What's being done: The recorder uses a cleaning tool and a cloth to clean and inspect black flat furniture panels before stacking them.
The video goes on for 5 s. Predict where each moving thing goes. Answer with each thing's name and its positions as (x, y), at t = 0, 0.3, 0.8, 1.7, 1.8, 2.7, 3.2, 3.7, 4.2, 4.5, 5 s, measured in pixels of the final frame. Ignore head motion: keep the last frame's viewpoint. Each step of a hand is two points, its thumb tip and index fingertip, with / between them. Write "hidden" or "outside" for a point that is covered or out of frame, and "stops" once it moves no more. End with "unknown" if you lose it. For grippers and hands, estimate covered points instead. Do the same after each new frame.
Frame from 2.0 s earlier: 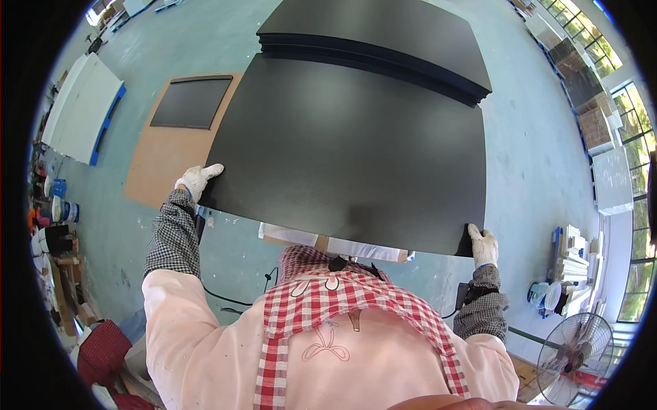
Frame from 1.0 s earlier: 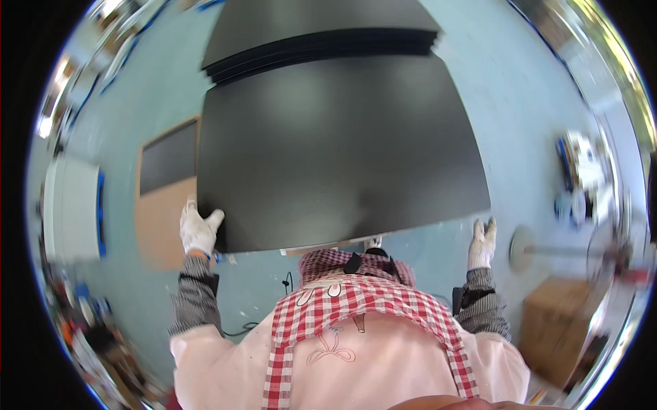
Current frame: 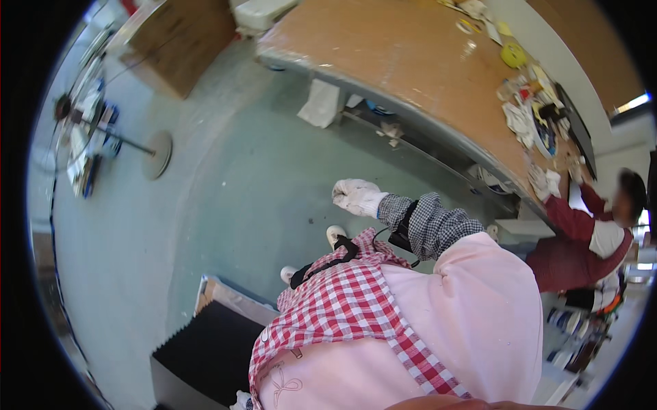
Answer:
large black panel: (174, 392) (174, 392) (174, 392) (174, 392) (174, 392) (174, 392) (174, 392) outside stops
small blue scraper: hidden hidden hidden hidden (543, 41) (149, 302) (149, 395) outside outside stops
left hand: (238, 381)/(227, 389) (228, 313)/(225, 313) (252, 207)/(243, 211) (334, 247)/(330, 253) (344, 249)/(333, 259) (280, 392)/(279, 394) outside outside outside outside outside
right hand: (334, 201)/(337, 196) (383, 159)/(391, 163) (522, 127)/(521, 133) (540, 82)/(540, 76) (538, 44)/(534, 42) (146, 302)/(136, 298) (147, 397)/(145, 396) outside outside stops

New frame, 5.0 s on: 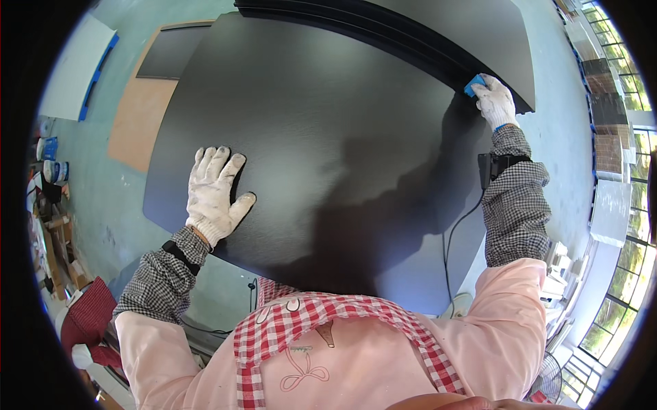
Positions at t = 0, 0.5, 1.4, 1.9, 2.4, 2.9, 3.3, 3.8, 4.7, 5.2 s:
large black panel: (318, 143) (322, 145) (319, 149) (333, 145) (332, 144) (330, 135) (329, 139) (332, 133) (346, 93) (346, 93)
small blue scraper: (474, 86) (454, 63) (499, 170) (430, 312) (431, 295) (451, 284) (458, 281) (459, 276) (290, 295) (179, 280)
left hand: (244, 197)/(237, 156) (264, 198)/(257, 157) (256, 197)/(247, 159) (163, 183)/(145, 178) (165, 176)/(171, 174) (167, 178)/(167, 174) (174, 182)/(177, 160) (168, 164)/(173, 157) (266, 339)/(266, 333) (197, 322)/(203, 322)
right hand: (474, 84)/(480, 78) (453, 61)/(459, 54) (512, 169)/(512, 153) (442, 303)/(438, 303) (441, 286)/(438, 286) (457, 271)/(450, 271) (468, 269)/(466, 268) (467, 263)/(465, 263) (272, 282)/(279, 284) (167, 273)/(172, 267)

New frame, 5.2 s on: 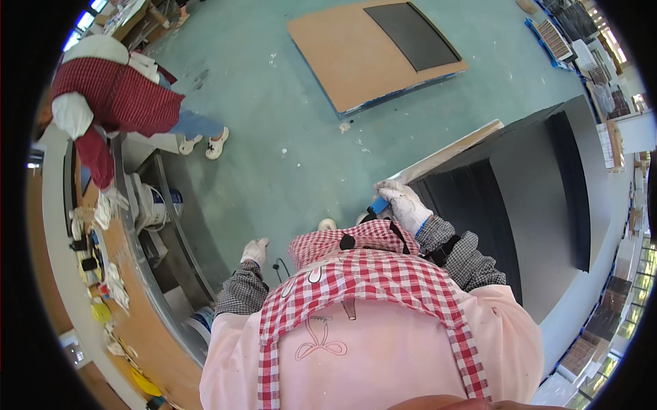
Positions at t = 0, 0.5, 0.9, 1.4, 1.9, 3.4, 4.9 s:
small blue scraper: (378, 206) (396, 99) (458, 92) (498, 89) (478, 69) (470, 62) hidden
black panel with raised edge strip: (413, 36) (413, 36) (413, 36) (413, 36) (413, 36) (425, 50) (453, 9)
left hand: (266, 240)/(262, 243) (289, 156)/(287, 161) (337, 83)/(335, 89) (405, 41)/(398, 48) (418, 48)/(409, 55) (397, 60)/(397, 70) (540, 125)/(517, 127)
right hand: (382, 190)/(376, 187) (403, 89)/(396, 82) (455, 71)/(451, 77) (490, 73)/(490, 80) (471, 58)/(472, 61) (456, 57)/(460, 62) (517, 40)/(507, 31)

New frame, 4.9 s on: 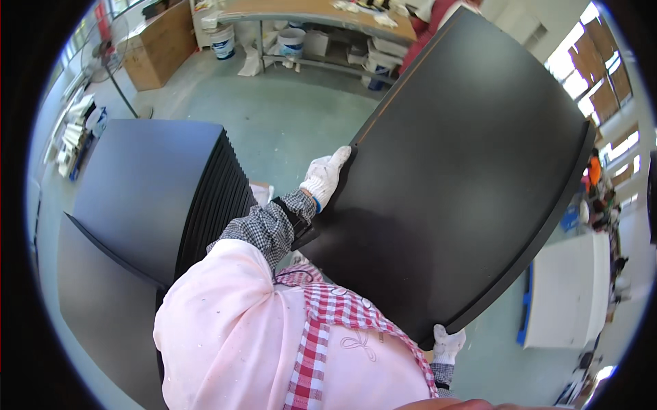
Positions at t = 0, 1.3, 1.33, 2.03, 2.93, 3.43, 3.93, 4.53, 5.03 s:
black panel with raised edge strip: (452, 179) (320, 39) (317, 37) (275, 28) (272, 19) (289, 13) (294, 13) (294, 12) (289, 16)
white wiping cloth: hidden hidden hidden (363, 18) (363, 18) (363, 18) (361, 20) outside (328, 18)
left hand: (342, 150)/(340, 169) (245, 75)/(250, 85) (243, 74)/(248, 84) (229, 44)/(230, 57) (243, 25)/(248, 30) (280, 19)/(284, 22) (289, 17)/(293, 24) (264, 4)/(259, 7) (245, 8)/(237, 9)
right hand: (436, 327)/(448, 317) (402, 100)/(403, 92) (397, 94)/(399, 87) (338, 38)/(339, 38) (320, 7)/(327, 11) (354, 23)/(355, 26) (359, 21)/(368, 20) outside (324, 18)/(335, 17)

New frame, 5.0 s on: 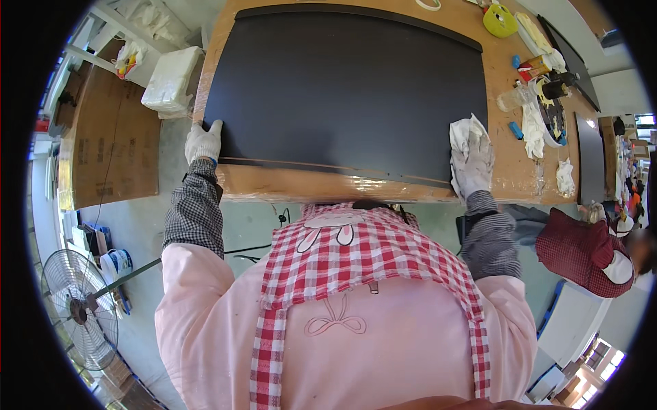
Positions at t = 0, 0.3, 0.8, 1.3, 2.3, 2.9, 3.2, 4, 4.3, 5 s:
black panel with raised edge strip: (344, 92) (350, 105) (341, 106) (336, 96) (319, 97) (328, 95) (343, 102) (350, 105) (351, 105) (358, 111)
white wiping cloth: (467, 138) (300, 139) (368, 27) (438, 34) (216, 69) (417, 37) (277, 62) (471, 49) (424, 40) (384, 71)
left hand: (217, 123)/(197, 125) (224, 171)/(207, 166) (226, 139)/(209, 135) (226, 140)/(209, 135) (236, 137)/(219, 130) (233, 143)/(216, 137) (227, 144)/(213, 136) (217, 146)/(203, 141) (218, 142)/(204, 137) (222, 133)/(206, 130)
right hand: (460, 145)/(478, 130) (298, 154)/(290, 130) (367, 32)/(371, 15) (436, 37)/(428, 27) (240, 70)/(228, 68) (397, 45)/(398, 36) (298, 71)/(298, 65) (462, 52)/(471, 45) (434, 59)/(445, 50) (386, 116)/(395, 110)

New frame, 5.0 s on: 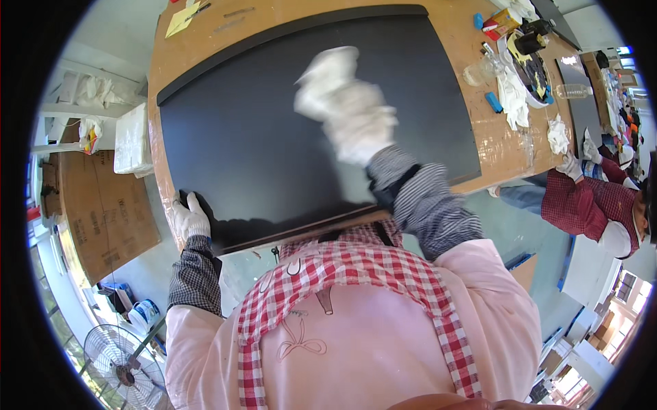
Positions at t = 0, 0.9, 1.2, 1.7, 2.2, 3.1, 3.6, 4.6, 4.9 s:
black panel with raised edge strip: (313, 128) (298, 130) (278, 133) (278, 133) (278, 133) (277, 138) (281, 117) (265, 135) (265, 146)
white wiping cloth: (326, 80) (429, 84) (391, 41) (234, 237) (180, 158) (416, 58) (161, 194) (271, 42) (188, 79)
left hand: (190, 193)/(176, 194) (201, 218)/(184, 212) (224, 263)/(207, 260) (248, 275)/(244, 272) (267, 283)/(265, 280) (202, 223)/(189, 221) (207, 218)/(190, 216) (194, 184)/(176, 177) (194, 183)/(175, 176)
right hand: (341, 130)/(351, 117) (428, 113)/(442, 99) (371, 48)/(391, 35) (261, 219)/(244, 213) (204, 168)/(205, 160) (395, 63)/(412, 52) (197, 192)/(182, 184) (246, 51)/(249, 38) (168, 104)/(164, 91)

